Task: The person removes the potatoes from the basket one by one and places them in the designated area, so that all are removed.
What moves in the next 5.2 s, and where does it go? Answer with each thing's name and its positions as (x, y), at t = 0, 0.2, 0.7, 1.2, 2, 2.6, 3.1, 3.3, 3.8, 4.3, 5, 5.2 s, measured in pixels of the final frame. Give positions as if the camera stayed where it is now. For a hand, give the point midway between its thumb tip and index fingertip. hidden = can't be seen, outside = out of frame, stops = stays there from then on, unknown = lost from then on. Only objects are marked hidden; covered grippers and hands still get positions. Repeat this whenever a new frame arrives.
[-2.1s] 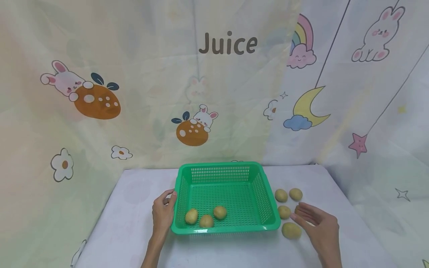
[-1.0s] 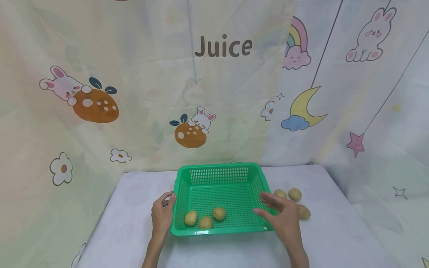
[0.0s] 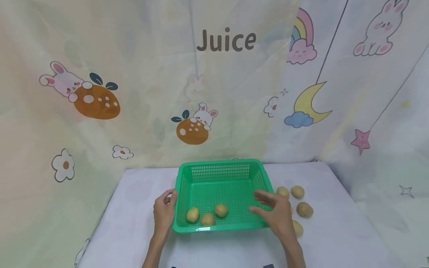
yellow potato: (221, 210) (221, 210) (221, 210) (221, 210) (220, 209) (220, 209) (221, 209) (221, 207) (225, 195) (236, 189) (253, 190) (260, 190)
right hand: (253, 201) (246, 202) (232, 204) (225, 206) (222, 212) (223, 213) (223, 211) (222, 207) (226, 196) (237, 190) (253, 189) (259, 190)

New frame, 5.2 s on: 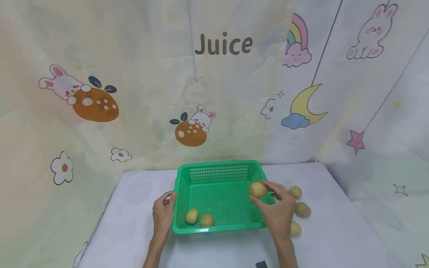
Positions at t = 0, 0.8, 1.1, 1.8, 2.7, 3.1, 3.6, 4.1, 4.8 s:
yellow potato: (258, 190) (292, 196) (298, 200) (309, 209) (314, 217) (314, 220) (312, 222) (311, 223) (310, 225)
right hand: (258, 190) (292, 196) (299, 199) (311, 207) (318, 218) (317, 221) (315, 222) stops

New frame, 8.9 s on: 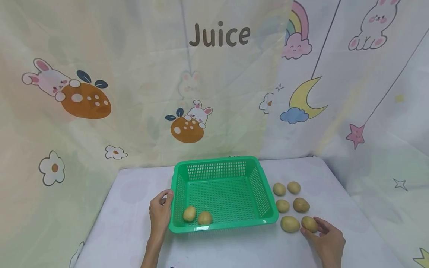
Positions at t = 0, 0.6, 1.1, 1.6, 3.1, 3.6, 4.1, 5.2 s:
right hand: (313, 226) (312, 226) (315, 226) (318, 218) (280, 197) (248, 194) (223, 199) (208, 212)

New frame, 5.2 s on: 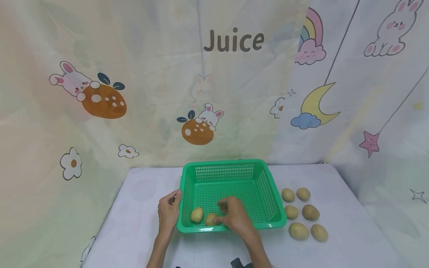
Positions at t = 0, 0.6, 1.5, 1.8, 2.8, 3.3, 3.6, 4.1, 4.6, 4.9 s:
brownish-yellow potato: (212, 220) (212, 220) (212, 219) (212, 220) (214, 217) (214, 216) (214, 215) (213, 212) stops
right hand: (216, 214) (213, 219) (212, 223) (211, 224) (213, 218) (213, 218) (213, 217) (213, 213) stops

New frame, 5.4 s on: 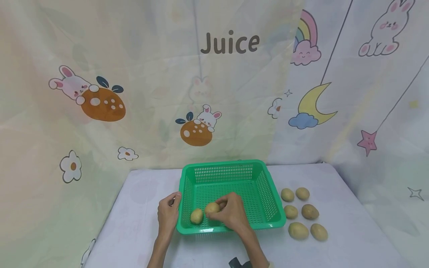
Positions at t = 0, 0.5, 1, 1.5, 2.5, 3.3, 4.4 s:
brownish-yellow potato: (212, 209) (218, 207) (223, 205) (223, 203) (226, 205) (226, 206) (230, 205)
right hand: (212, 210) (217, 207) (222, 206) (222, 204) (226, 204) (226, 205) (229, 205)

